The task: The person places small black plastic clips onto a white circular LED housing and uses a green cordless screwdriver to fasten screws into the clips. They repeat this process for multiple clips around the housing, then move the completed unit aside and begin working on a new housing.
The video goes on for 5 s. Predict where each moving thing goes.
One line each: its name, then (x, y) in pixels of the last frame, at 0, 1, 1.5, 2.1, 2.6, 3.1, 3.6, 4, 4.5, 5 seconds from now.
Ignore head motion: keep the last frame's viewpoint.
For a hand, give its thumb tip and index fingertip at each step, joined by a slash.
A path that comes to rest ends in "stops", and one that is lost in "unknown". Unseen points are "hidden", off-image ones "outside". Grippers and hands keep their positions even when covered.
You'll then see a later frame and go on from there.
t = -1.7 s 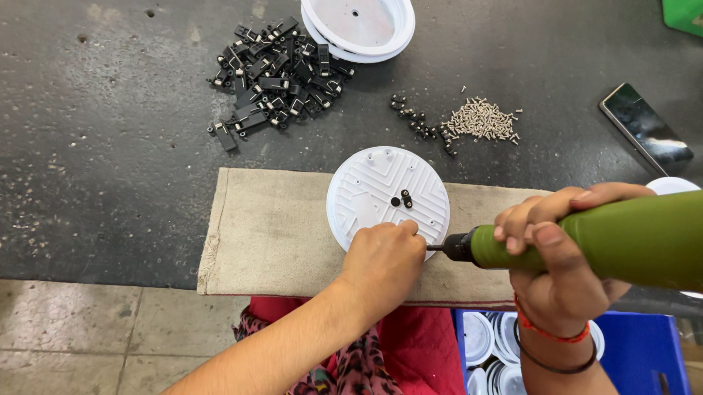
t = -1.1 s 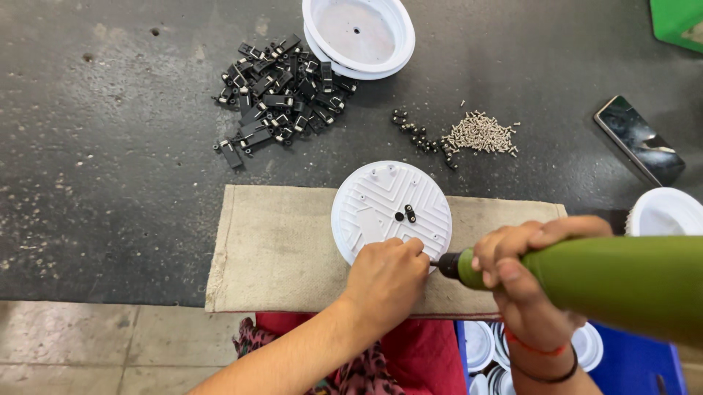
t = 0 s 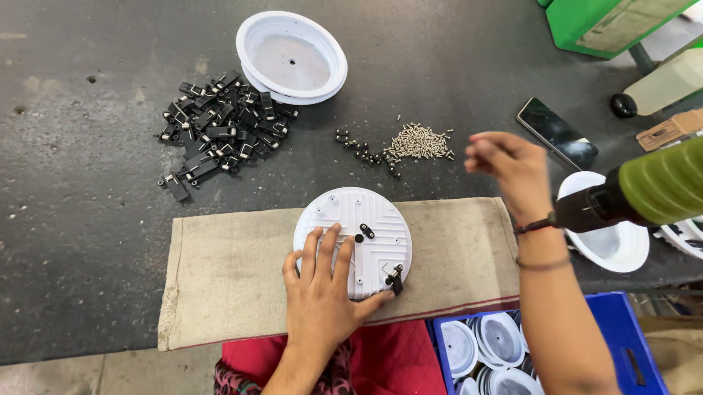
green electric screwdriver: (643, 192) (643, 192) (643, 192) (643, 192) (643, 192) (643, 192) (576, 128) (544, 254) stops
small silver screw: hidden (452, 171) hidden hidden (399, 275) stops
left hand: (389, 297)/(346, 241) (394, 297)/(351, 240) (395, 296)/(355, 240) (396, 295)/(354, 240) (398, 294)/(357, 238) (400, 293)/(359, 236) (401, 294)/(359, 237) (405, 296)/(362, 238) stops
right hand: (488, 145)/(478, 142) (457, 170)/(455, 163) (461, 176)/(458, 173) (460, 199)/(460, 194) (406, 279)/(406, 269) (414, 284)/(407, 277) (539, 161)/(550, 140) (524, 260)/(538, 240) (522, 256)/(535, 243) (519, 250)/(530, 241)

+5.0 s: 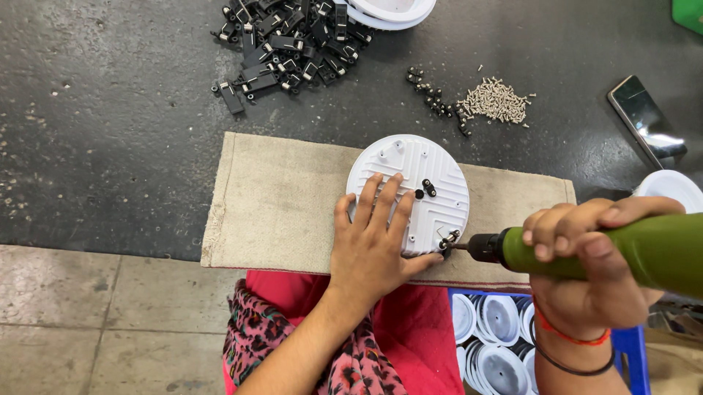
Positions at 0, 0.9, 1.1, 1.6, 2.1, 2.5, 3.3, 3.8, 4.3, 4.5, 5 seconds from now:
green electric screwdriver: (593, 250) (601, 236) (624, 221) (655, 221) (620, 224) (615, 240) (609, 215) (630, 226) (647, 233) (626, 221) (616, 226)
left hand: (437, 263)/(408, 192) (437, 261)/(407, 196) (455, 264)/(431, 220) (435, 247)/(425, 230) (440, 250)/(430, 238) (442, 250)/(432, 237) stops
right hand: (597, 241)/(609, 234) (660, 237)/(627, 215) outside/(652, 198) outside/(654, 197) outside/(604, 205) outside/(609, 223) outside/(581, 206) outside/(633, 178) outside/(696, 191) (596, 215)/(643, 182) (590, 217)/(637, 185)

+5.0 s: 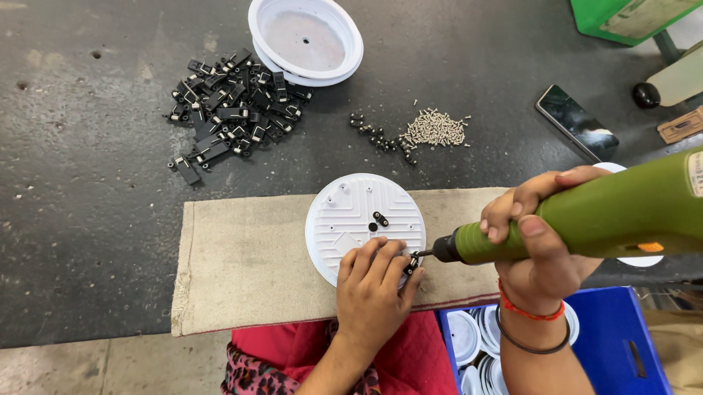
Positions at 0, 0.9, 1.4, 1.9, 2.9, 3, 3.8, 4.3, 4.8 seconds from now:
green electric screwdriver: (577, 219) (571, 228) (570, 208) (577, 234) (537, 243) (534, 240) (532, 262) (551, 227) outside
black plastic spring clip: (412, 263) (412, 263) (415, 261) (338, 209) (346, 189) (346, 188) (344, 190) (337, 188) (125, 245)
left hand: (418, 270)/(404, 257) (419, 269)/(406, 257) (421, 269)/(407, 258) (352, 216)/(340, 205) (358, 201)/(349, 189) (358, 202)/(349, 190) (355, 197)/(347, 187) (344, 193)/(336, 185) (169, 240)/(119, 225)
right hand: (530, 222)/(564, 185) (545, 235)/(574, 189) (528, 232)/(548, 193) (553, 243)/(588, 193) (546, 282)/(566, 219) (548, 282)/(564, 219) (519, 302)/(543, 237) (515, 274)/(519, 213) (466, 233)/(458, 217)

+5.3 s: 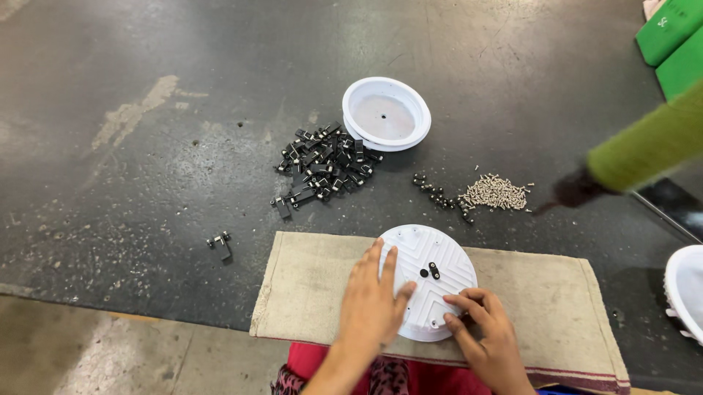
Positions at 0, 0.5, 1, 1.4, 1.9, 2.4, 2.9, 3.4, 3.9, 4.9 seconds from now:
white circular LED housing: (422, 282) (416, 280) (423, 263) stops
black plastic spring clip: (281, 207) (281, 203) (398, 314) (414, 321) (407, 329) (399, 340) (426, 341) (429, 316) (430, 326) (445, 319)
left hand: (407, 281)/(384, 246) (289, 204)/(274, 194) (373, 320)/(372, 302) (390, 323)/(389, 314) (399, 329)/(396, 320) (381, 330)/(381, 326) (406, 343)/(395, 341) (409, 305)/(400, 291) (428, 301)/(429, 297) (429, 319)/(429, 321)
right hand: (451, 320)/(451, 302) (450, 316)/(450, 301) (411, 330)/(415, 308) (417, 331)/(418, 322) (411, 338)/(411, 329) (405, 353)/(404, 351) (419, 355)/(421, 361) (414, 335)/(428, 345) (421, 341)/(436, 342) (529, 209)/(529, 204)

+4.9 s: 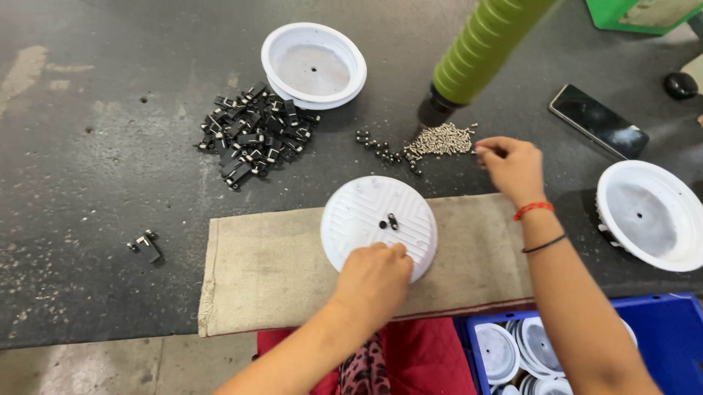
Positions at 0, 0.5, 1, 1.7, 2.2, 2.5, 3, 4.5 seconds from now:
green electric screwdriver: (475, 53) (475, 53) (475, 53) (475, 53) (475, 53) (605, 103) (587, 223) (592, 227)
black plastic spring clip: (405, 277) (412, 273) (414, 264) (423, 263) stops
left hand: (394, 274)/(394, 276) (409, 274)/(401, 272) (415, 276)/(405, 270) stops
right hand: (476, 150)/(476, 145) (473, 158)/(476, 156) (449, 246)/(444, 233) (442, 263)/(451, 260) (442, 251)/(444, 240) (571, 132)/(586, 94) (509, 222)/(519, 197) outside/(563, 224)

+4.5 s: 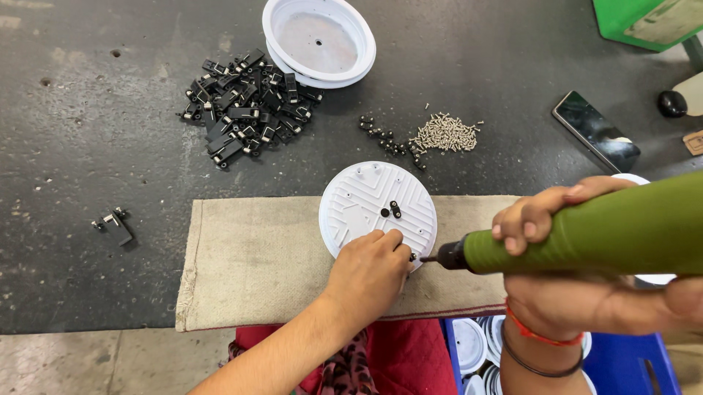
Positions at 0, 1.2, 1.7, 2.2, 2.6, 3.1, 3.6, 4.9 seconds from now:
green electric screwdriver: (582, 236) (572, 225) (630, 226) (580, 42) stops
left hand: (407, 269)/(398, 266) (413, 270)/(403, 265) (395, 272)/(377, 217) (397, 274)/(378, 221) stops
right hand: outside/(563, 233) (671, 261)/(536, 218) (666, 256)/(550, 233) (459, 149)/(457, 143) (457, 160)/(457, 158) (460, 165)/(458, 159) (460, 162)/(456, 155) (446, 188)/(442, 177)

